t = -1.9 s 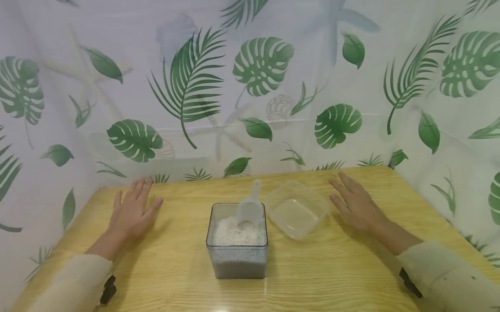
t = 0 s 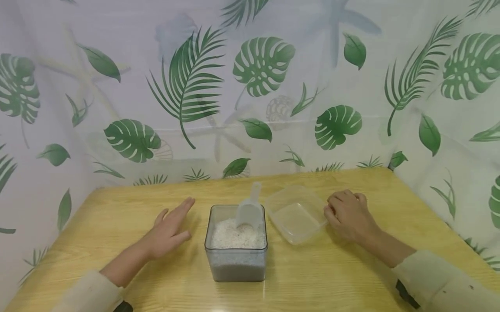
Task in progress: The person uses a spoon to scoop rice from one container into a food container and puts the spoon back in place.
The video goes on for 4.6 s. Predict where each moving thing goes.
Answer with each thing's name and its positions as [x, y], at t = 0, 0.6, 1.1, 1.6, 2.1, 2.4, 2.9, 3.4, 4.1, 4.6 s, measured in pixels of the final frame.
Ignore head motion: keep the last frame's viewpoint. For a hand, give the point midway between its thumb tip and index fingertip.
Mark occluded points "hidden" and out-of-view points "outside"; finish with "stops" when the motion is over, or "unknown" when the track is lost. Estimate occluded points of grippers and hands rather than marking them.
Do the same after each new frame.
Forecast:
gray transparent rice bin: [237, 244] [237, 244] [236, 242] [237, 231] [239, 227] stops

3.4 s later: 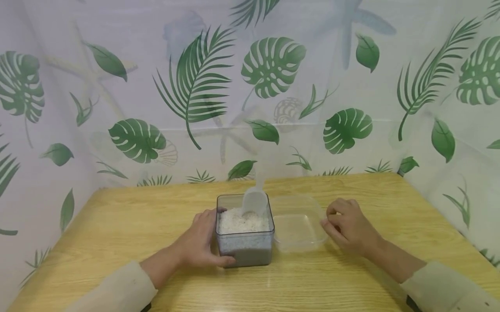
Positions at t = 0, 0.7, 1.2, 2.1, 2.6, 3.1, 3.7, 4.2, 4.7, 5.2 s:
translucent plastic scoop: [255, 197] [255, 197] [255, 197] [255, 197] [253, 203] [252, 204] [253, 214] [254, 215] stops
right hand: [330, 221] [313, 196] [301, 185] [268, 169] [271, 188] [274, 194] [278, 205] [276, 207] [281, 208] [283, 212]

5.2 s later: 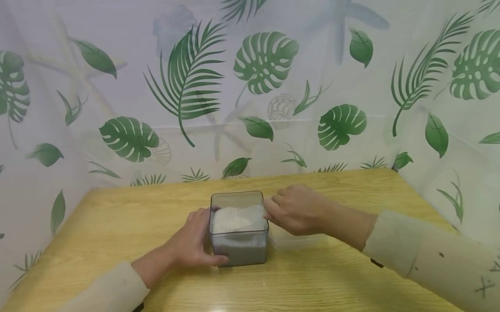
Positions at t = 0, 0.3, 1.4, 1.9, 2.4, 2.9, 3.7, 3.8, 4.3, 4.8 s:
translucent plastic scoop: [251, 214] [251, 214] [249, 215] [248, 209] [251, 203] [268, 199] [291, 194] [295, 194] [299, 204] [297, 209]
right hand: [277, 209] [280, 211] [279, 208] [281, 202] [287, 196] [303, 194] [323, 191] [327, 192] [329, 201] [326, 204]

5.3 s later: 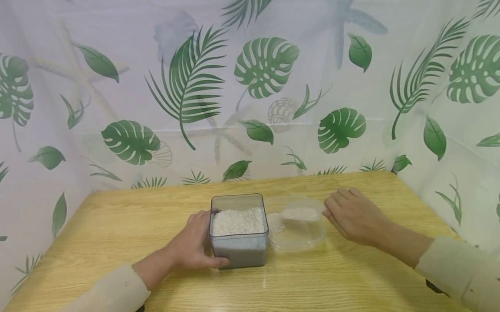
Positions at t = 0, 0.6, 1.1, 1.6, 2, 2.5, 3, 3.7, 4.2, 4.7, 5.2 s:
translucent plastic scoop: [302, 211] [310, 207] [319, 204] [313, 200] [294, 187] [268, 208] [250, 218] [242, 222] [245, 221] [245, 220] [251, 211]
right hand: [330, 206] [337, 203] [344, 203] [337, 196] [322, 183] [296, 197] [275, 202] [262, 216] [267, 214] [273, 211] [284, 204]

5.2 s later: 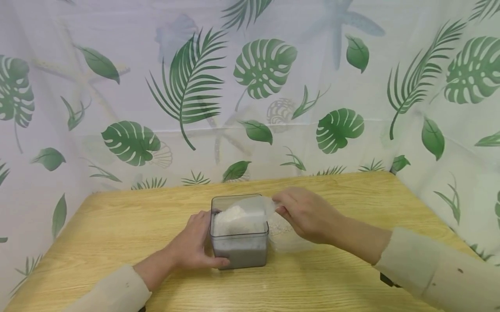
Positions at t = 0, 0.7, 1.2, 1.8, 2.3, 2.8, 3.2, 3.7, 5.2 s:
translucent plastic scoop: [250, 211] [271, 203] [292, 196] [324, 200] [329, 202] [327, 202] [319, 205] [300, 200] [237, 208]
right hand: [283, 203] [302, 198] [320, 192] [347, 195] [350, 197] [347, 198] [340, 201] [324, 198] [269, 201]

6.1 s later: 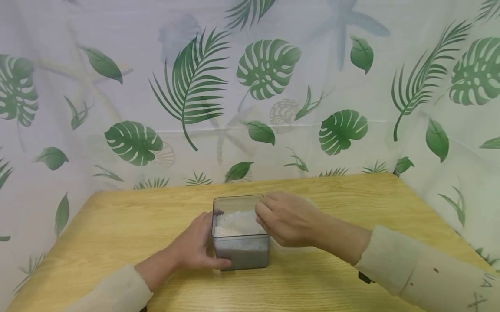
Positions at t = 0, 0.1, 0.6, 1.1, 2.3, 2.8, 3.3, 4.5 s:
translucent plastic scoop: [242, 221] [243, 221] [245, 221] [246, 222] [249, 221] [250, 216] [257, 209] [308, 205]
right hand: [269, 215] [268, 215] [267, 215] [271, 214] [285, 218] [288, 213] [300, 209] [343, 210]

